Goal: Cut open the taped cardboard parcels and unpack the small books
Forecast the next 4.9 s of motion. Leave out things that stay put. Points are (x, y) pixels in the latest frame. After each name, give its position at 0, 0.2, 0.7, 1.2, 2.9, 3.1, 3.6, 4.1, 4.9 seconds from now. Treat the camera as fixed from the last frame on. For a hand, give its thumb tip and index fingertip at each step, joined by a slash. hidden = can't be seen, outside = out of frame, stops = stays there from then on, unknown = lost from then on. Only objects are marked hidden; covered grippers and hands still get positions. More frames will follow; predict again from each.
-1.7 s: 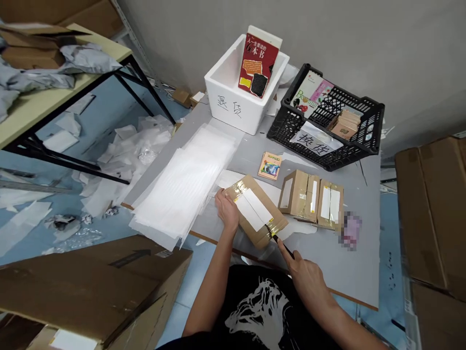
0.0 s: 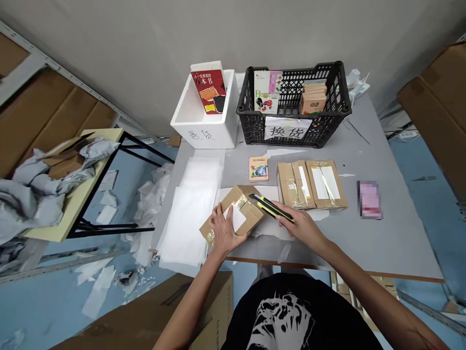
yellow and black utility knife: (270, 207) (264, 204) (256, 204) (258, 209) hidden (262, 198) (261, 196) (252, 182) (303, 217)
taped cardboard box with wide white labels: (233, 218) (230, 217) (228, 218) (229, 218) (243, 211) (242, 211) (239, 212) (239, 209) (253, 205)
left hand: (248, 232)/(231, 206) (246, 234)/(228, 210) (243, 236)/(226, 212) (241, 237)/(225, 213) (239, 217)/(228, 198) (236, 214)/(228, 196) (229, 215)/(230, 198) (235, 213)/(222, 201) (268, 228)/(277, 206)
right hand: (279, 216)/(272, 202) (272, 211)/(263, 198) (263, 209)/(254, 199) (264, 213)/(254, 200) unknown

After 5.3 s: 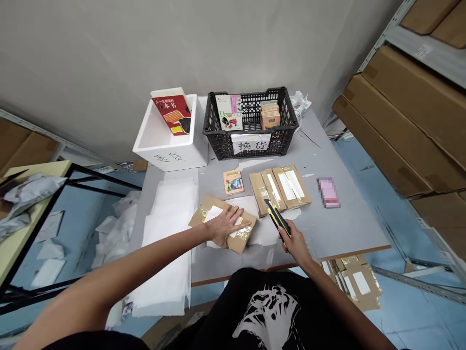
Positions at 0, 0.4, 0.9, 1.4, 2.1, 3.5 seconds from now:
yellow and black utility knife: (277, 218) (251, 215) (231, 211) (228, 219) (236, 233) (278, 194)
taped cardboard box with wide white labels: (224, 223) (212, 219) (207, 223) (208, 224) (211, 225) (220, 234)
left hand: (234, 246)/(248, 223) (228, 235)/(214, 207) (223, 237)/(207, 213) (220, 242)/(204, 217) (221, 242)/(208, 217) (243, 236)/(237, 220)
right hand: (280, 227)/(278, 223) (259, 225)/(251, 210) (237, 218)/(229, 206) (232, 226)/(224, 214) (244, 244)/(234, 226) (235, 217)/(229, 205)

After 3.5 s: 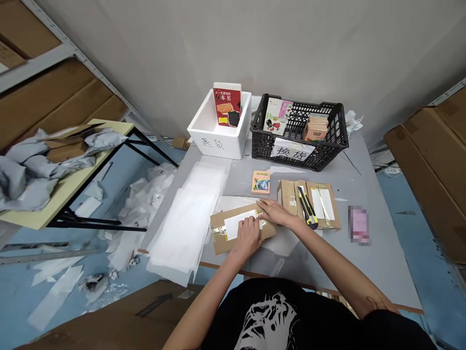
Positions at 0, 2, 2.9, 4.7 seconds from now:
taped cardboard box with wide white labels: (242, 226) (249, 216) (252, 231) (246, 232)
left hand: (262, 236)/(261, 218) (223, 218)/(218, 197) unknown
right hand: (260, 215)/(256, 201) (264, 214)/(273, 201) (289, 246)/(282, 233) (262, 218)/(272, 202)

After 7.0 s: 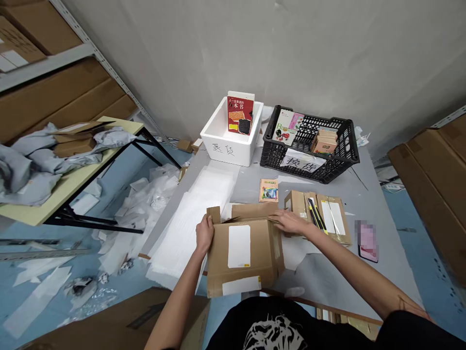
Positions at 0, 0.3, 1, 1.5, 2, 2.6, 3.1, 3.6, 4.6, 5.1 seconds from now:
yellow and black utility knife: (316, 215) (316, 215) (316, 215) (316, 215) (316, 215) (316, 215) (318, 210) (320, 210) (338, 212) (337, 214)
taped cardboard box with wide white labels: (244, 249) (247, 245) (247, 240) (241, 235) (226, 174) (232, 140) hidden hidden (244, 139) (244, 139)
left hand: (209, 218)/(213, 221) (212, 214)/(215, 219) (219, 240)/(209, 232) (209, 231)/(213, 228) (189, 175)/(190, 174) (203, 151)/(190, 145) unknown
right hand: (273, 226)/(267, 221) (271, 219)/(270, 219) (257, 215)/(257, 201) (267, 224)/(279, 217) (269, 196)/(268, 191) (269, 162)/(270, 163) (307, 218)/(305, 215) (314, 224)/(311, 220) (328, 218)/(328, 219) (327, 218)/(328, 219)

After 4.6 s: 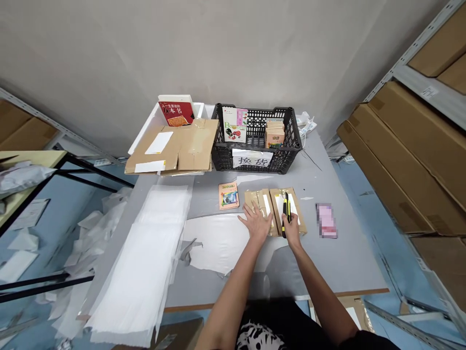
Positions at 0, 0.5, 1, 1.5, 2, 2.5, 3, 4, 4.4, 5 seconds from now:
yellow and black utility knife: (286, 210) (286, 211) (286, 212) (282, 218) (235, 243) (227, 252) (226, 267) (236, 285) (253, 250) (240, 235)
small taped cardboard box with narrow label: (260, 210) (262, 211) (254, 214) (237, 232) (231, 240) (231, 243) (229, 246) (234, 249) (223, 254) (244, 253)
left hand: (271, 213)/(251, 202) (276, 207)/(252, 199) (265, 207)/(240, 198) (239, 256)/(214, 231) (235, 267)/(207, 246) (235, 270)/(204, 252) (233, 275)/(203, 261) (235, 276)/(208, 258) (231, 263)/(202, 245) (234, 244)/(220, 234)
right hand: (284, 214)/(288, 214) (284, 215)/(287, 214) (284, 215)/(288, 214) (277, 224)/(283, 216) (246, 248)/(234, 236) (241, 255)/(227, 244) (250, 267)/(225, 262) (259, 296)/(234, 287) (263, 262)/(250, 242) (249, 246)/(242, 229)

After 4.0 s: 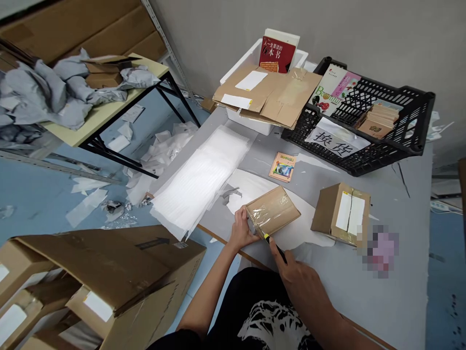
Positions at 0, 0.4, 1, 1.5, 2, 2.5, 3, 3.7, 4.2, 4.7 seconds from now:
yellow and black utility knife: (271, 242) (313, 224) (292, 203) (290, 200) (295, 221) (306, 251) (337, 248) (330, 223) (292, 195) (296, 197)
small taped cardboard box with narrow label: (272, 212) (267, 209) (281, 221) (284, 213) (286, 213) (288, 215) (291, 217) (292, 205) (286, 194) (287, 193)
left hand: (261, 234)/(247, 205) (269, 222)/(253, 191) (276, 208)/(265, 192) (278, 203)/(265, 189) (278, 203)/(264, 189) (278, 203)/(264, 189) (290, 208)/(297, 195) (287, 223)/(297, 187) (279, 213)/(273, 175) (282, 213)/(273, 174)
right hand: (292, 266)/(269, 243) (319, 241)/(314, 214) (298, 218)/(296, 199) (295, 215)/(288, 196) (302, 238)/(293, 218) (322, 278)/(303, 249) (363, 283)/(341, 249) (337, 239)/(335, 216) (302, 210)/(296, 188) (304, 212)/(298, 191)

